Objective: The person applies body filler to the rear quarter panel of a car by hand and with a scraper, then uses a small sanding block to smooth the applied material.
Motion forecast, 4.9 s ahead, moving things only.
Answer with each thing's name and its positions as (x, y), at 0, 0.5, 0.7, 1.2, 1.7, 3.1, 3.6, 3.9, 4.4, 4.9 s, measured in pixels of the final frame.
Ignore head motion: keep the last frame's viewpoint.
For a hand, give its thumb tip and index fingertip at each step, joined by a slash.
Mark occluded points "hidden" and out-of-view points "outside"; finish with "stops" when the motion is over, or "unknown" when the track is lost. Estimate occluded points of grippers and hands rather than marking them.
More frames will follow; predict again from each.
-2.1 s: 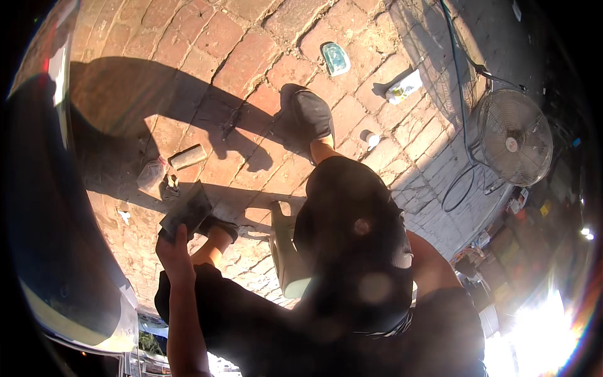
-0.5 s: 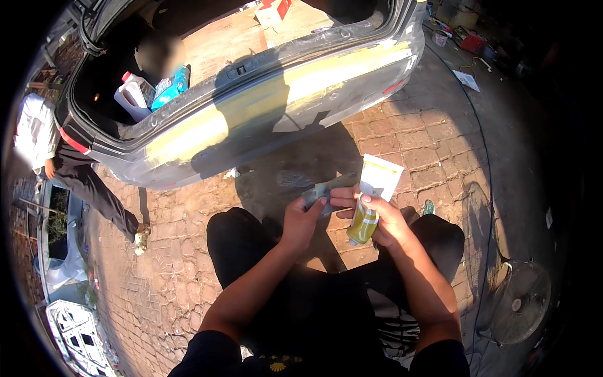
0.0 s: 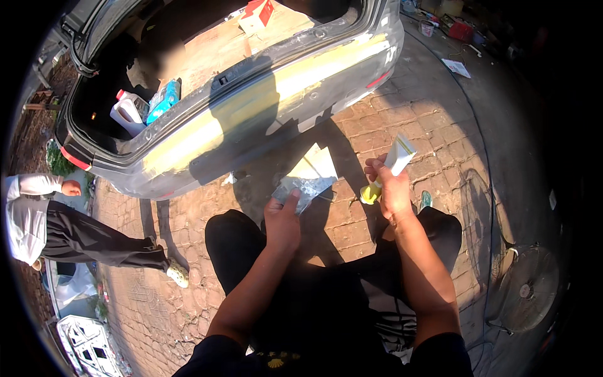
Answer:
white and yellow putty tube: (389, 168) (371, 181) (363, 179) (358, 181) (369, 170) (394, 171) (436, 159) stops
metal scraper blade: (306, 184) (341, 186) (345, 179) (348, 189) (348, 167) (362, 156) (378, 196) (385, 197) stops
left hand: (301, 192)/(304, 186) (331, 192)/(330, 181) (348, 196)/(330, 160) (337, 196)/(313, 161) (311, 183)/(324, 177) (345, 169)/(346, 162) (369, 199)/(370, 189) (376, 200)/(378, 189) stops
right hand: (367, 165)/(368, 161) (361, 179)/(359, 171) (357, 182)/(359, 175) (359, 184)/(361, 174) (376, 165)/(371, 159) (395, 162)/(396, 160) (436, 146)/(431, 154) (435, 140)/(429, 154) stops

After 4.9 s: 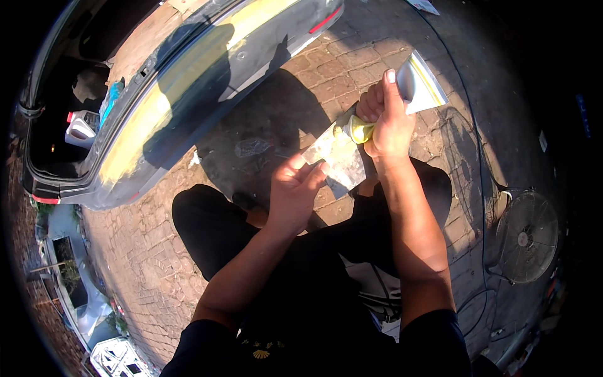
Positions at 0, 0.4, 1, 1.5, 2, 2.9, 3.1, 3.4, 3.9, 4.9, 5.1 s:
white and yellow putty tube: (400, 99) (431, 182) (439, 218) hidden hidden hidden hidden hidden hidden hidden hidden
metal scraper blade: (337, 155) (330, 136) (291, 140) (333, 118) (255, 127) (201, 157) (207, 162) (200, 148) (218, 132) (231, 143) (242, 142)
metal scraper blade: hidden hidden hidden hidden (279, 138) (227, 132) (242, 121) (259, 134) (238, 123) (168, 103) (132, 112)
left hand: (327, 165)/(328, 150) (295, 152)/(297, 137) (270, 151)/(273, 140) (305, 142)/(311, 128) (223, 150)/(235, 139) (184, 157)/(194, 159) (189, 158)/(199, 159) (181, 150)/(191, 143) (202, 137)/(213, 133) (216, 145)/(225, 150) (229, 147)/(240, 148)
right hand: (387, 73)/(384, 100) (369, 106)/(385, 92) (436, 207)/(430, 207) (419, 145)/(401, 134) (288, 113)/(287, 113) (229, 136)/(237, 138) (247, 112)/(246, 120) (265, 122)/(265, 125) (247, 139)/(227, 130) (185, 100)/(169, 99) (141, 109)/(130, 111)

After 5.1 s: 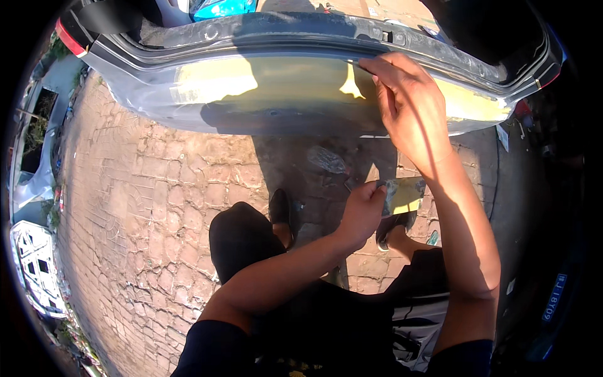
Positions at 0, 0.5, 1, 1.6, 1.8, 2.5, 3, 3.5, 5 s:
metal scraper blade: (400, 195) (400, 199) (402, 201) (408, 199) (407, 200) (405, 201) (405, 202) (405, 203) (411, 204)
metal scraper blade: (366, 68) (334, 84) (338, 86) (363, 81) (366, 73) (379, 94) (385, 98) (403, 90) (451, 94)
left hand: (385, 188)/(391, 196) (384, 192)/(391, 199) (386, 194)/(393, 198) (389, 195)/(396, 199) (388, 196)/(396, 200) (387, 198)/(393, 203) (389, 198)/(394, 204) (387, 200)/(392, 203) (396, 200)/(398, 206)
right hand: (385, 84)/(369, 66) (360, 98)/(343, 82) (364, 99)/(348, 84) (382, 91)/(366, 75) (386, 87)/(370, 71) (405, 107)/(387, 89) (408, 109)/(393, 92) (425, 109)/(413, 92) (466, 112)/(459, 95)

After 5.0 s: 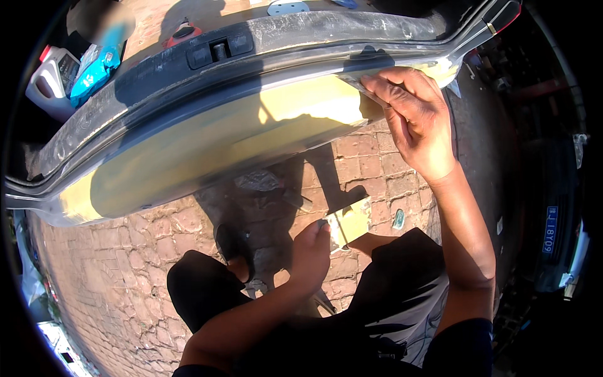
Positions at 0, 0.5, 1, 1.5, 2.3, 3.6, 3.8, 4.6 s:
metal scraper blade: (348, 223) (354, 218) (357, 211) (358, 210) (361, 206) (366, 204) (365, 204) (402, 218)
metal scraper blade: (359, 86) (389, 95) (386, 95) (397, 82) (405, 89) (434, 84) (428, 75) (445, 212)
left hand: (327, 226)/(333, 229) (332, 221)/(335, 225) (335, 214)/(336, 225) (338, 212)/(340, 222) (343, 208)/(346, 212) (345, 204)/(347, 214) (345, 204)/(347, 214) (376, 203)/(384, 204)
right hand: (390, 105)/(372, 86) (412, 114)/(399, 95) (412, 111)/(400, 92) (417, 97)/(406, 79) (424, 105)/(414, 86) (450, 100)/(442, 83) (444, 92)/(436, 75) (456, 218)/(447, 205)

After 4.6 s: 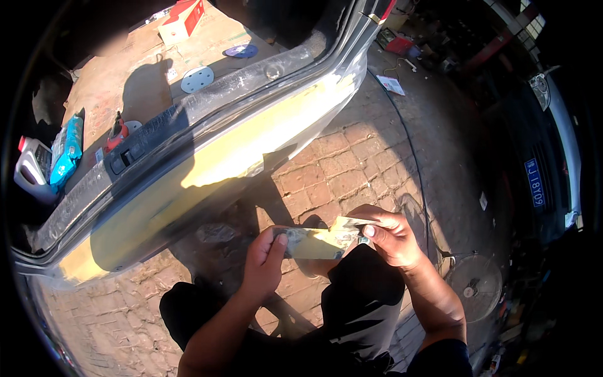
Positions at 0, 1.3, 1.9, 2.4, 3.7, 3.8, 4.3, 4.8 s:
metal scraper blade: (316, 243) (221, 260) (185, 275) (255, 308) (262, 277) (266, 277) (276, 270) (282, 263)
metal scraper blade: (351, 229) (248, 271) (252, 249) (166, 218) (194, 210) (198, 198) (203, 196) (220, 197)
left hand: (283, 237)/(295, 235) (206, 275)/(218, 264) (170, 296)/(181, 285) (227, 318)/(242, 304) (237, 292)/(247, 270) (239, 292)/(250, 270) (247, 286)/(258, 265) (253, 278)/(266, 261)
right hand: (366, 231)/(352, 221) (260, 283)/(236, 276) (262, 252)/(234, 241) (176, 221)/(162, 217) (198, 220)/(183, 213) (201, 214)/(187, 207) (204, 211)/(192, 206) (220, 202)/(208, 196)

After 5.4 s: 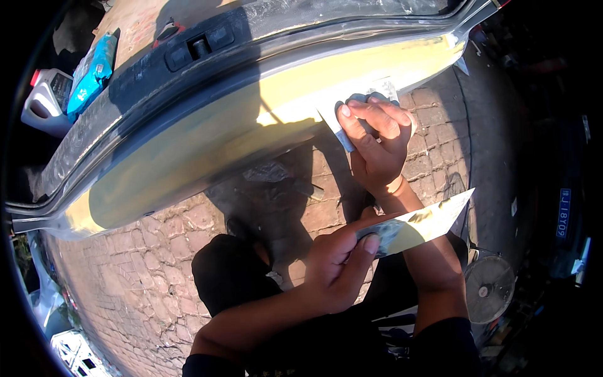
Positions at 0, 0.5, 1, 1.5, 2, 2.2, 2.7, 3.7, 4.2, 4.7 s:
metal scraper blade: (417, 226) (414, 236) (391, 280) (362, 313) (345, 324) (339, 328) (343, 317) (399, 268) (408, 251) (415, 244)
metal scraper blade: (356, 107) (347, 114) (274, 127) (261, 123) (254, 153) (233, 151) (256, 149) (305, 123) (328, 127) (369, 102)
left hand: (373, 239)/(388, 215) (361, 251)/(379, 231) (333, 290)/(356, 262) (306, 313)/(328, 288) (290, 321)/(310, 295) (287, 323)/(304, 298) (291, 319)/(313, 294) (346, 282)/(366, 255) (357, 265)/(377, 239) (367, 258)/(386, 232)
right hand: (349, 123)/(341, 109) (344, 137)/(333, 121) (287, 151)/(261, 139) (296, 149)/(256, 134) (269, 176)/(243, 158) (244, 173)/(218, 157) (261, 172)/(239, 160) (297, 145)/(285, 135) (318, 142)/(309, 132) (358, 122)/(352, 110)

